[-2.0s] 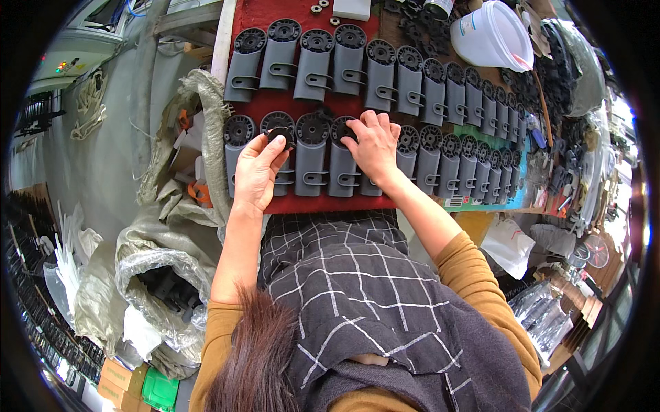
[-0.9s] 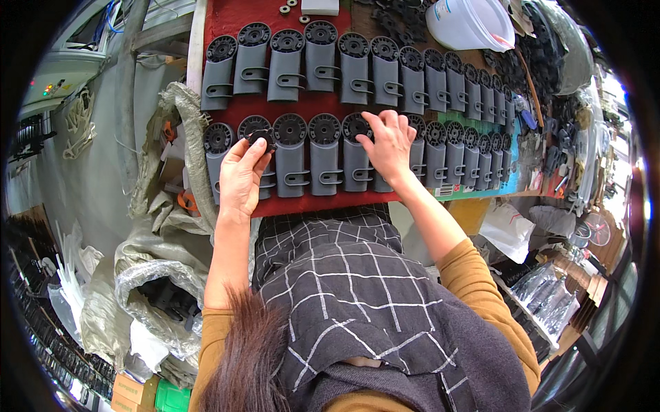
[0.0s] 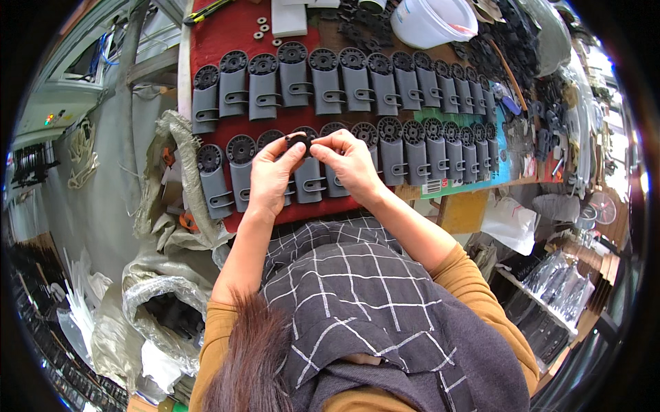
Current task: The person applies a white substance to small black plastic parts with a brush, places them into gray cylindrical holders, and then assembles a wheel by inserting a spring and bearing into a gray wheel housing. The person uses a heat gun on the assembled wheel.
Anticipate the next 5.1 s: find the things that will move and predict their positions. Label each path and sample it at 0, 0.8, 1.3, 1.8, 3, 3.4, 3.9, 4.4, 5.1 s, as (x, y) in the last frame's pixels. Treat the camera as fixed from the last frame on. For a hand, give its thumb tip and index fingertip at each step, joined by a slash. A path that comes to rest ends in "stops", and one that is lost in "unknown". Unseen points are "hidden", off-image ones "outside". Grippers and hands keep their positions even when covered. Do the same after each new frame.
stack of black plastic gears: hidden hidden hidden (338, 39) (310, 35) (320, 46) (324, 48) (358, 53) (381, 83)
black plastic gear: (300, 144) (362, 136) (364, 136) (364, 136) (364, 136) (364, 136) (364, 136) (364, 136) hidden
left hand: (300, 145)/(301, 135) (308, 138)/(305, 128) (325, 96)/(321, 87) (345, 45)/(323, 33) (321, 35)/(314, 34) (321, 41)/(317, 39) (323, 41)/(321, 39) (331, 41)/(352, 47) (337, 35)/(388, 55)
right hand: (316, 151)/(315, 147) (371, 157)/(362, 141) (378, 91)/(379, 87) (358, 53)/(378, 44) (347, 56)/(354, 47) (363, 42)/(365, 32) (359, 40)/(366, 32) (363, 64)/(369, 46) (371, 109)/(387, 51)

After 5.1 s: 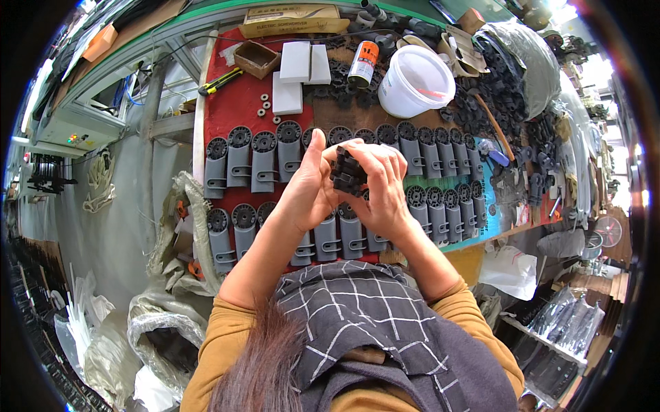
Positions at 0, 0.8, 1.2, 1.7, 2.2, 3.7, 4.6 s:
stack of black plastic gears: (349, 171) (342, 201) (335, 195) (338, 191) (340, 189) (346, 180) (359, 185)
left hand: (314, 130)/(358, 142) (324, 159)/(350, 170) (319, 155)/(343, 164) (319, 152)/(347, 164) (325, 149)/(349, 164) (328, 145)/(351, 156) (354, 208)/(355, 166)
right hand: (342, 193)/(348, 147) (340, 218)/(349, 166) (340, 209)/(351, 162) (344, 204)/(347, 162) (345, 203)/(349, 155) (350, 196)/(354, 152) (371, 202)/(371, 165)

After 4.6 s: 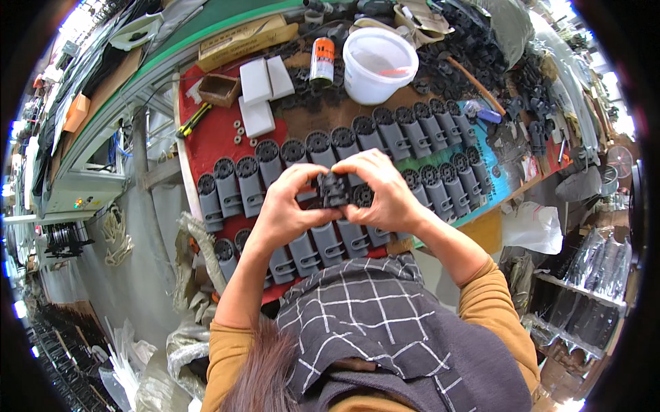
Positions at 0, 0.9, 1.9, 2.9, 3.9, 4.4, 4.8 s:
pink toothbrush: (393, 72) (365, 53) (354, 143) (347, 144) (323, 117) (336, 140) (328, 139)
stack of black plastic gears: (333, 190) (311, 169) (311, 125) (297, 131) (309, 150) (273, 136) (278, 142)
left hand: (335, 214)/(325, 172) (320, 183)/(305, 162) (320, 138)/(298, 110) (269, 134)/(296, 123) (304, 170)/(303, 146) (243, 138)/(282, 133) (239, 144)/(275, 134)
right hand: (350, 203)/(338, 168) (374, 68)/(377, 68) (389, 166)/(381, 144) (374, 180)/(369, 153) (330, 168)/(333, 137) (359, 162)/(355, 134) (350, 166)/(344, 141)

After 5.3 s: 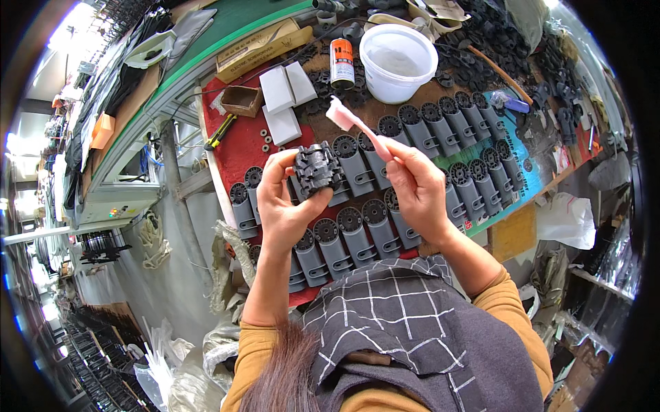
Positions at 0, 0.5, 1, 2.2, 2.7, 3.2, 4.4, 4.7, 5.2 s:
pink toothbrush: (363, 128) (340, 132) (344, 143) (391, 69) stops
stack of black plastic gears: (317, 169) (332, 169) (291, 146) (364, 205) (347, 205) (331, 201) stops
black plastic gear: hidden hidden hidden (373, 193) (408, 195) (395, 197) stops
left hand: (326, 189)/(305, 152) (329, 188)/(329, 164) (262, 155)/(306, 149) (356, 218)/(360, 198) (341, 208)/(341, 200) (326, 206)/(327, 198) (322, 205)/(324, 197) stops
right hand: (384, 162)/(382, 134) (352, 183)/(350, 154) (366, 165)/(363, 140) (381, 192)/(379, 191) (413, 193)/(416, 194) (407, 210)/(400, 202) (423, 193)/(430, 186) (425, 203)/(422, 192) (426, 209)/(420, 192)

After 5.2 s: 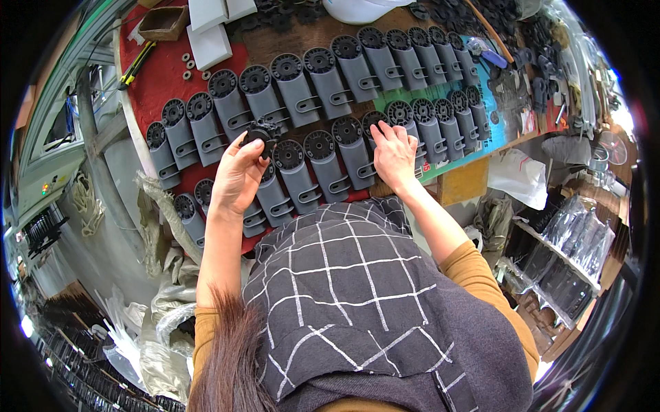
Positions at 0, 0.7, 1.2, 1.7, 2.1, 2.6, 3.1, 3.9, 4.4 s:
stack of black plastic gears: (261, 137) (272, 132) (295, 139) (283, 130) (293, 127) (305, 134) (294, 130) (292, 129) (307, 128)
black plastic gear: hidden hidden (359, 124) (398, 115) stops
black plastic gear: hidden hidden hidden hidden hidden (372, 123) (417, 112) stops
left hand: (253, 143)/(257, 133) (263, 141)/(265, 130) (289, 142)/(293, 132) (277, 135)/(282, 129) (290, 134)/(293, 123) (301, 138)/(303, 128) (292, 134)/(295, 127) (286, 132)/(290, 128) (303, 129)/(308, 125)
right hand: (379, 145)/(374, 125) (369, 137)/(364, 122) (368, 134)/(371, 129) (398, 118)/(402, 118) (402, 127)/(394, 114) (379, 130)/(378, 124) (411, 112)/(422, 116) (418, 119)/(422, 116) (411, 120)/(410, 109)

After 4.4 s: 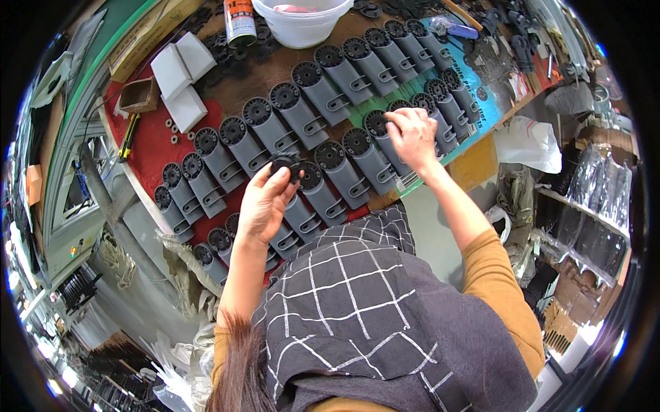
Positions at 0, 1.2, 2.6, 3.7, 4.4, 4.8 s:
stack of black plastic gears: (285, 168) (372, 137) (388, 117) hidden hidden hidden
black plastic gear: (400, 111) (486, 81) stops
black plastic gear: hidden hidden hidden (430, 100) (454, 77) (450, 79)
left hand: (281, 170)/(286, 164) (374, 144)/(373, 137) (393, 115)/(389, 109) (412, 107)/(404, 98) (380, 99)/(374, 94) (384, 98)/(381, 92)
right hand: (391, 126)/(388, 115) (431, 114)/(418, 104) (433, 95)/(441, 95) (420, 112)/(413, 109) (455, 92)/(448, 82) (456, 99)/(446, 88)

